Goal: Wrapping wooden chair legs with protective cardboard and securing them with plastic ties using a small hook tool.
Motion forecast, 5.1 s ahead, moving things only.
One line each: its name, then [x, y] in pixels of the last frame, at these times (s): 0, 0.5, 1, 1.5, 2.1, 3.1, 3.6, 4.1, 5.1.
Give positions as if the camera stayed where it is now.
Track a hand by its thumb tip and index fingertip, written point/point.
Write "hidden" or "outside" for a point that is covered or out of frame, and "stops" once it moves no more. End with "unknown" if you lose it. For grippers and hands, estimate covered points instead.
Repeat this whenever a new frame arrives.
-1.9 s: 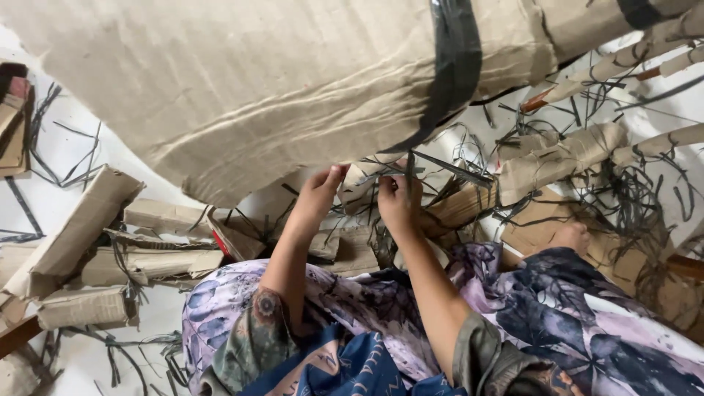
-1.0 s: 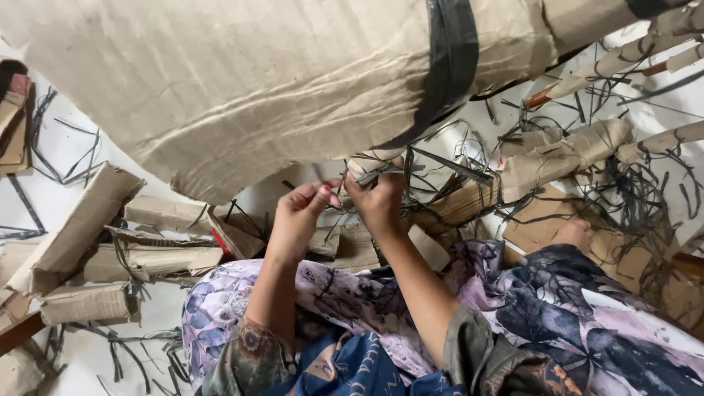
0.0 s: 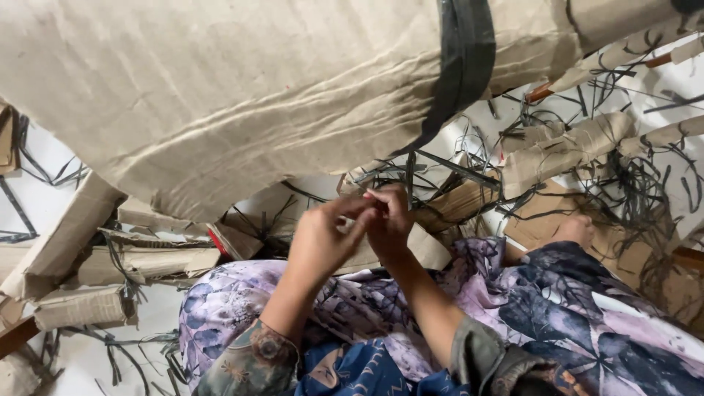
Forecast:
thin black plastic tie: [368, 196] [371, 187] [365, 200] [361, 188] [365, 195] [370, 180] [371, 186] stops
left hand: [368, 217]/[367, 212] [355, 196]/[368, 186] [357, 197]/[368, 192] [353, 187]/[348, 186] [349, 196]/[354, 195] [336, 178]/[332, 182] [351, 179]/[358, 186] [362, 188]/[362, 184] [364, 194]/[363, 186]
right hand: [368, 206]/[365, 192] [374, 188]/[386, 186] [352, 216]/[359, 210] [373, 199]/[360, 197] [365, 200]/[363, 196] [386, 181]/[386, 180] [381, 186]/[380, 187] [364, 205]/[363, 200] [360, 189]/[365, 187]

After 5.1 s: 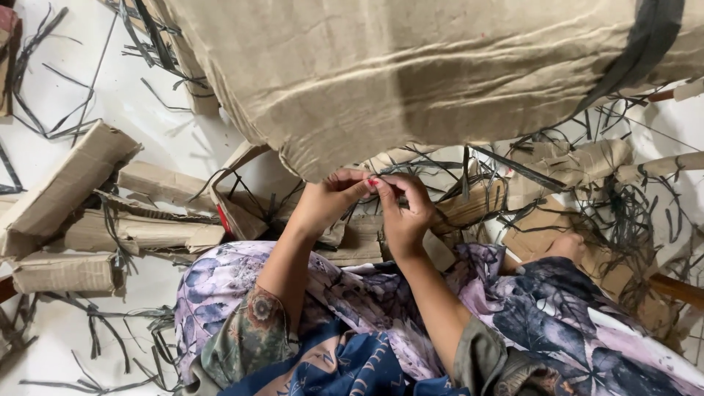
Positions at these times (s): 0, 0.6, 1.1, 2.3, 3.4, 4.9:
thin black plastic tie: [374, 178] [370, 180] [374, 177] [354, 174] stops
thin black plastic tie: hidden hidden hidden hidden [321, 221] [351, 219]
left hand: [374, 183]/[373, 175] [360, 179]/[358, 195] [373, 183]/[368, 177] [248, 147]/[248, 143] [311, 211]/[314, 206] [311, 211]/[316, 207]
right hand: [373, 177]/[379, 176] [368, 189]/[371, 181] [375, 186]/[372, 185] [337, 222]/[335, 216] [318, 229]/[320, 230] [393, 213]/[389, 218]

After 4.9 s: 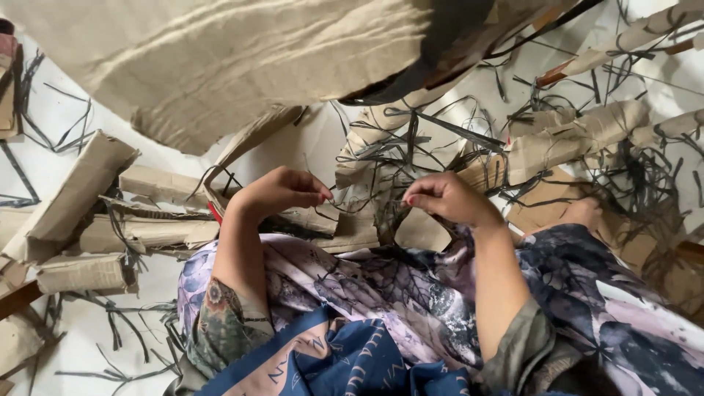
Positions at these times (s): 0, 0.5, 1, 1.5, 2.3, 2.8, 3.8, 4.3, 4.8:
thin black plastic tie: [363, 206] [383, 197] [374, 186] [393, 153] [365, 153] [356, 156] [343, 175] [347, 179] [360, 189]
left hand: [322, 200]/[327, 196] [358, 195]/[357, 188] [335, 173]/[341, 176] [338, 163]/[333, 155] [339, 159]/[345, 141] [334, 160]/[336, 158] [334, 190]/[342, 192] [337, 184]/[338, 187] [353, 183]/[349, 180]
right hand: [406, 197]/[403, 202] [407, 190]/[403, 197] [414, 193]/[414, 194] [464, 159]/[475, 163] [391, 138]/[399, 151] [369, 168]/[367, 173] [343, 170]/[347, 188] [348, 182]/[347, 193] [369, 190]/[378, 202]

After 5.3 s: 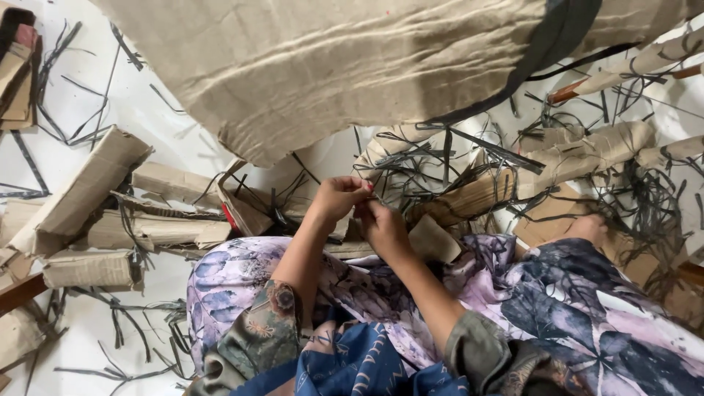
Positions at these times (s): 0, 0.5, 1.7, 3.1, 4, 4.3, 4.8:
left hand: [369, 188]/[368, 188] [367, 190]/[365, 191] [349, 192]/[352, 198] [366, 180]/[364, 182] [369, 181]/[366, 182] [370, 184]/[365, 185] [373, 189]/[369, 189]
right hand: [359, 207]/[357, 217] [365, 187]/[371, 186] [378, 194]/[382, 196] [373, 199]/[369, 201] [377, 183]/[376, 184] [372, 186]/[372, 184] [367, 181]/[370, 178]

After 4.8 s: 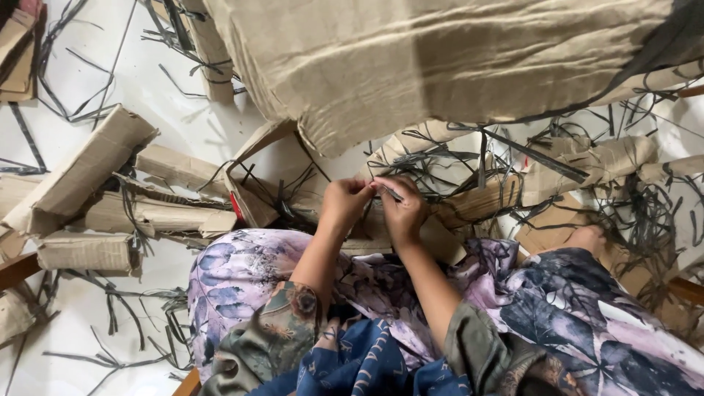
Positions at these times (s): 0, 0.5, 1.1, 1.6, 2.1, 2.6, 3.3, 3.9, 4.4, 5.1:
wooden chair wrapped in cardboard: [451, 53] [451, 53] [451, 53] [451, 53] [451, 53] [451, 53] outside outside outside outside
thin black plastic tie: [376, 187] [370, 185] [372, 180] [372, 179] [381, 171] [377, 175] hidden hidden hidden hidden
left hand: [373, 192]/[369, 191] [370, 188]/[368, 191] [362, 183]/[363, 190] [363, 183]/[363, 184] [357, 173]/[354, 170] [375, 192]/[364, 153] [394, 185]/[374, 151] [363, 174]/[357, 159] [347, 169]/[331, 156] [305, 166]/[288, 149]
right hand: [370, 183]/[373, 180] [370, 182]/[371, 180] [376, 181]/[372, 181] [373, 183]/[371, 181] [408, 186]/[412, 177] [463, 183]/[465, 176] [522, 169]/[515, 161] [700, 2]/[658, 18] outside [681, 39]/[597, 0]

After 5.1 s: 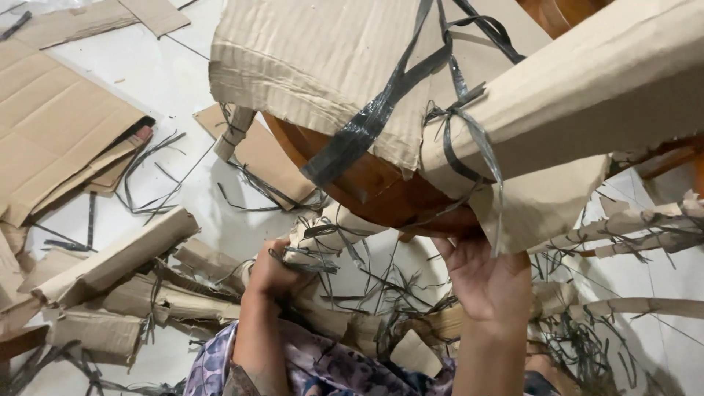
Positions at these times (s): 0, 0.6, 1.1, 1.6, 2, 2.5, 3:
wooden chair wrapped in cardboard: [424, 105] [411, 118] [415, 128] [403, 139] stops
long creased cardboard strip: hidden hidden hidden [253, 255] [255, 266] [343, 332] [361, 355]
left hand: [313, 267]/[301, 254] [291, 260]/[286, 235] [292, 256]/[280, 229] [247, 265]/[235, 246] [294, 291]/[275, 297] [379, 363]/[367, 355] [362, 346]/[358, 336]
right hand: [516, 228]/[485, 204] [472, 236]/[455, 213] [438, 234]/[434, 206] [361, 271]/[363, 264] [329, 310]/[329, 277] [352, 302]/[360, 281] [372, 315]/[371, 314]

